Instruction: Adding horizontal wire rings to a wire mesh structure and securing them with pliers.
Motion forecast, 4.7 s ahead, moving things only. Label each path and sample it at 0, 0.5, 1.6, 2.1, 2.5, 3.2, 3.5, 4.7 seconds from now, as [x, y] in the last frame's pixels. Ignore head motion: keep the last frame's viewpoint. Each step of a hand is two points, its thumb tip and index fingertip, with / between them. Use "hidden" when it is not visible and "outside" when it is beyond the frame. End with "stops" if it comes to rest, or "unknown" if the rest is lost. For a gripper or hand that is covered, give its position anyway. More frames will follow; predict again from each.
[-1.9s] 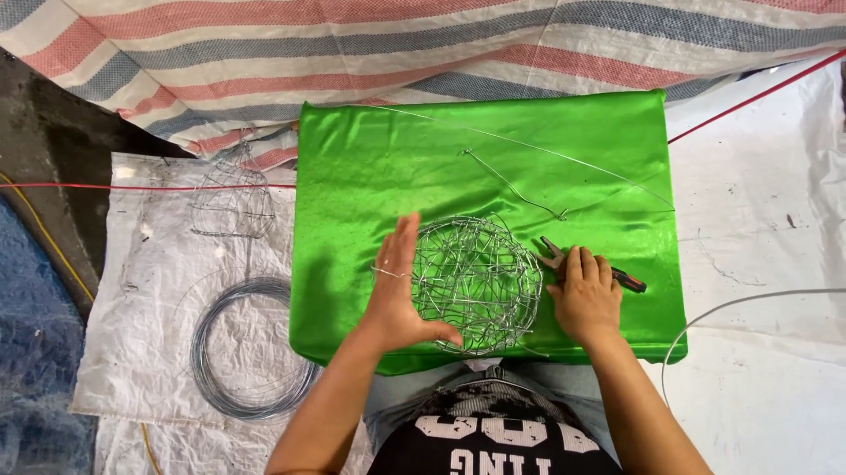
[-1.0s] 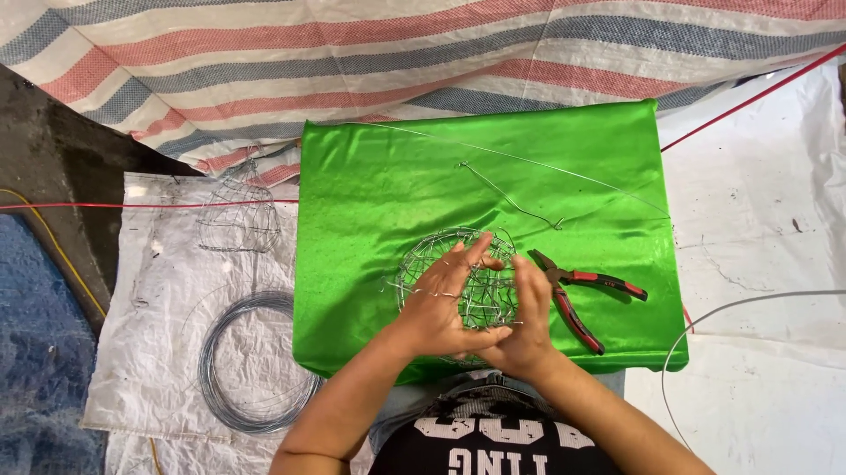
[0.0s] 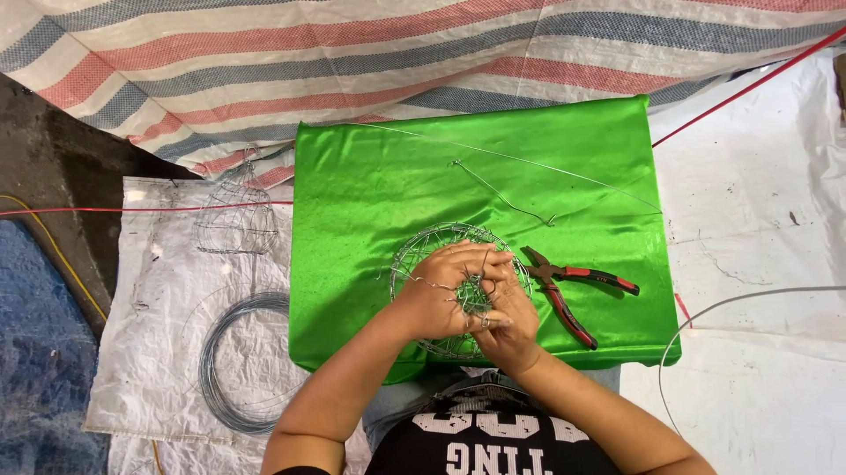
large silver wire mesh basket: [459, 288] [448, 277] [445, 293] [445, 273] [401, 292] [408, 277] [411, 270] [421, 266]
left hand: [510, 324]/[505, 279] [441, 253]/[444, 260] [315, 299]/[329, 303] [342, 324]/[343, 318] [262, 267]/[277, 276] [307, 258]/[318, 261] [319, 215]/[330, 218] [370, 157]/[384, 176]
right hand: [463, 310]/[476, 279] [509, 318]/[530, 248] [617, 319]/[514, 247] [537, 315]/[532, 243] [490, 375]/[493, 293] [449, 347]/[486, 279] [478, 303]/[505, 243] [490, 271]/[497, 212]

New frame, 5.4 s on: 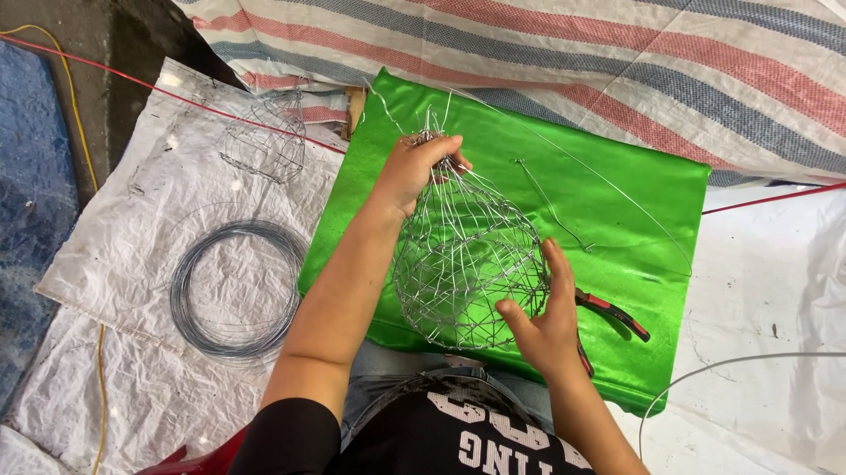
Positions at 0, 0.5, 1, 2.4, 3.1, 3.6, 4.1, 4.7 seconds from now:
left hand: [458, 142]/[462, 161] [452, 162]/[458, 179] [450, 169]/[454, 185] [423, 186]/[429, 189] [426, 193]/[433, 197] [418, 187]/[427, 190] [424, 189]/[431, 191] [421, 188]/[421, 199]
right hand: [491, 303]/[546, 243] [483, 304]/[509, 274] [495, 296]/[505, 279] [482, 327]/[525, 286] [508, 313]/[519, 293] [471, 330]/[520, 294] [482, 318]/[514, 309] [507, 310]/[513, 304]

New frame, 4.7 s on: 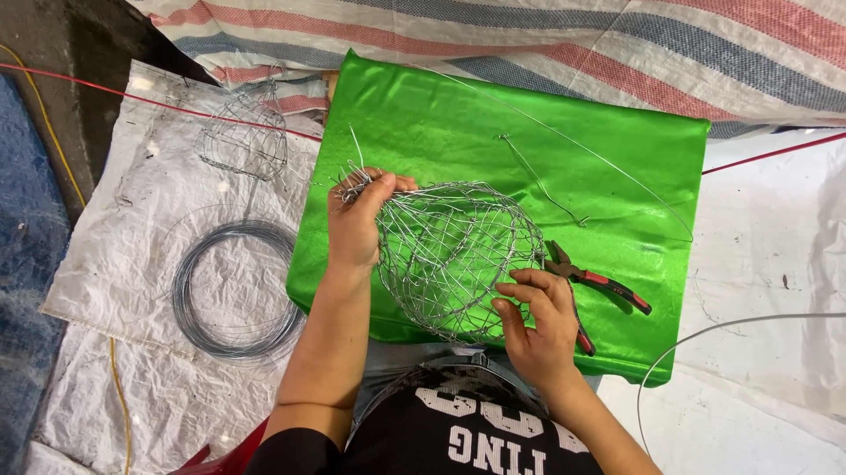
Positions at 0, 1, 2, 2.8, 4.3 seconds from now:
large silver wire mesh basket: [452, 256] [473, 249] [487, 236] [490, 233] [484, 245]
left hand: [391, 176]/[393, 189] [339, 215]/[356, 217] [396, 214]/[408, 222] [416, 196]/[426, 207] [364, 255]/[383, 254]
right hand: [493, 296]/[498, 289] [494, 331]/[542, 297] [467, 305]/[528, 242] [460, 281]/[535, 242] [541, 288]/[547, 274]

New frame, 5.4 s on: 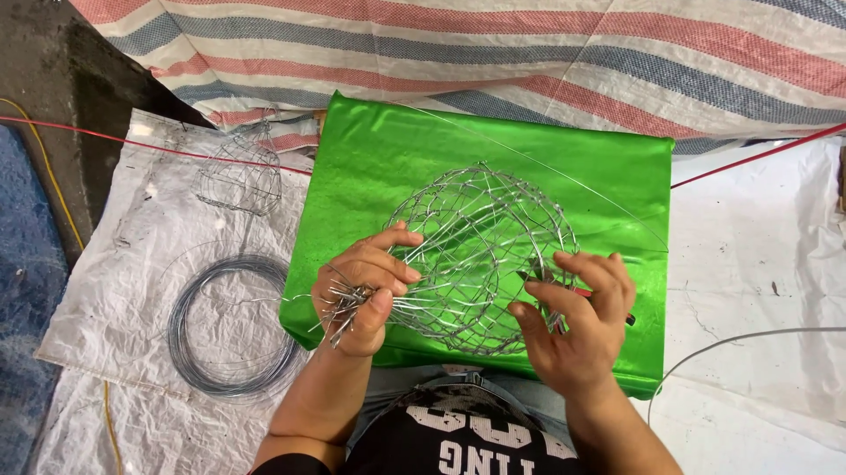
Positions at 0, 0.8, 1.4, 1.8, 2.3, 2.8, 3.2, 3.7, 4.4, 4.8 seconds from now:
large silver wire mesh basket: [469, 261] [463, 263] [432, 269] [425, 258] [433, 261] [433, 261] [440, 256] [444, 268] [447, 272] [439, 275]
left hand: [390, 291]/[401, 292] [400, 285]/[411, 292] [319, 231]/[337, 247] [316, 204]/[325, 218] [328, 215]/[336, 230] [339, 223]/[341, 236] [355, 266]/[359, 270] [382, 325]/[384, 326] [379, 332]/[382, 331] [405, 312]/[398, 316]
right hand: [515, 300]/[531, 290] [497, 295]/[494, 285] [545, 307]/[558, 251] [504, 341]/[530, 295] [466, 323]/[486, 299] [460, 336]/[489, 291] [476, 329]/[509, 288] [471, 330]/[489, 317] [470, 338]/[492, 316] [432, 365]/[494, 301]

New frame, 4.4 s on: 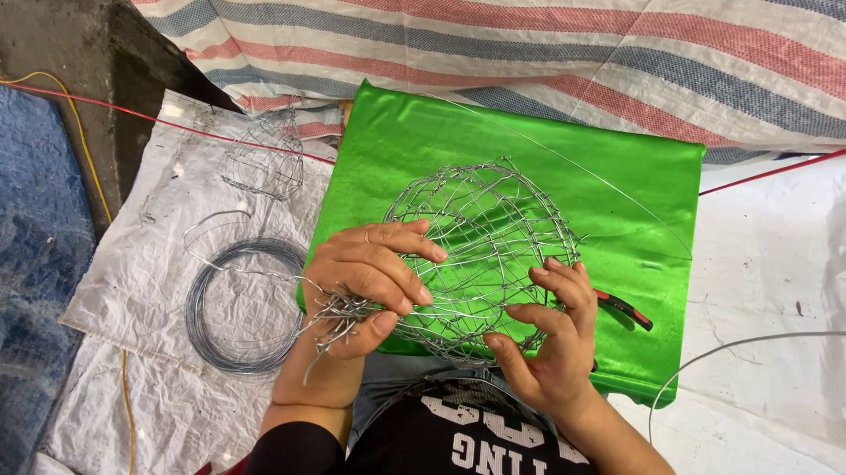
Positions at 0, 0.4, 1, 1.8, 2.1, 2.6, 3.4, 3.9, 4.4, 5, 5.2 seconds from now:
large silver wire mesh basket: [469, 264] [460, 267] [461, 268] [469, 262] [463, 263] [465, 257] [463, 251] [469, 261] [458, 268] [446, 273] [446, 269]
left hand: [402, 318]/[404, 317] [426, 301]/[419, 304] [427, 296]/[423, 300] [360, 271]/[365, 272] [340, 227]/[347, 232] [334, 184]/[343, 190] [361, 194]/[370, 208] [355, 225]/[364, 231] [333, 254]/[341, 258] [341, 273]/[352, 281] [343, 286]/[351, 292]
right hand: [487, 332]/[511, 312] [447, 358]/[514, 297] [512, 307]/[507, 302] [545, 345]/[553, 311] [552, 343]/[548, 323] [539, 342]/[546, 320] [503, 298]/[513, 291] [507, 314]/[521, 321] [529, 322]/[546, 309] [531, 294]/[533, 278] [526, 298]/[528, 274]

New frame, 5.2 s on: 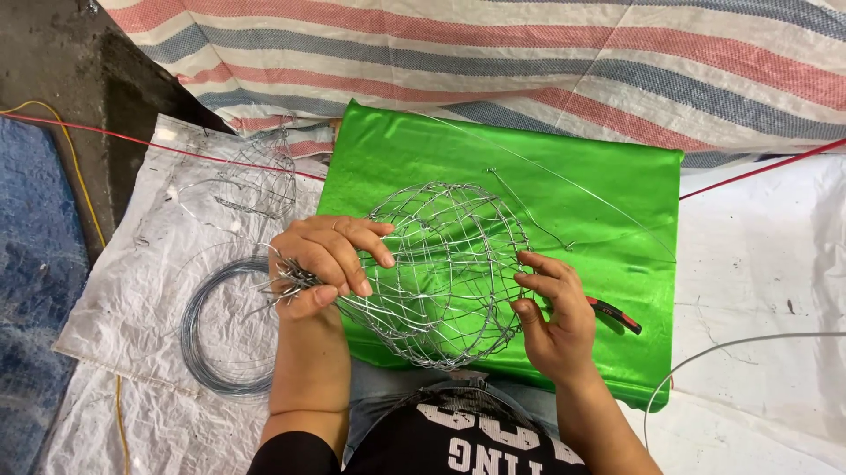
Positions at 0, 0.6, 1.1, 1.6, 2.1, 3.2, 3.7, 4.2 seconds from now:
large silver wire mesh basket: [434, 274] [443, 281] [447, 288] [444, 277] [457, 281] [430, 293] [424, 289] [427, 283]
left hand: [333, 293]/[342, 300] [394, 331]/[391, 334] [435, 321]/[425, 323] [455, 301]/[441, 304] [445, 295]/[435, 300] [303, 303]/[315, 310] [289, 301]/[300, 307] [304, 255]/[313, 265]
right hand: [514, 299]/[515, 276] [493, 329]/[514, 268] [542, 312]/[517, 285] [470, 330]/[484, 266] [503, 311]/[516, 269] [565, 292]/[546, 289] [493, 347]/[502, 299] [502, 332]/[511, 285]

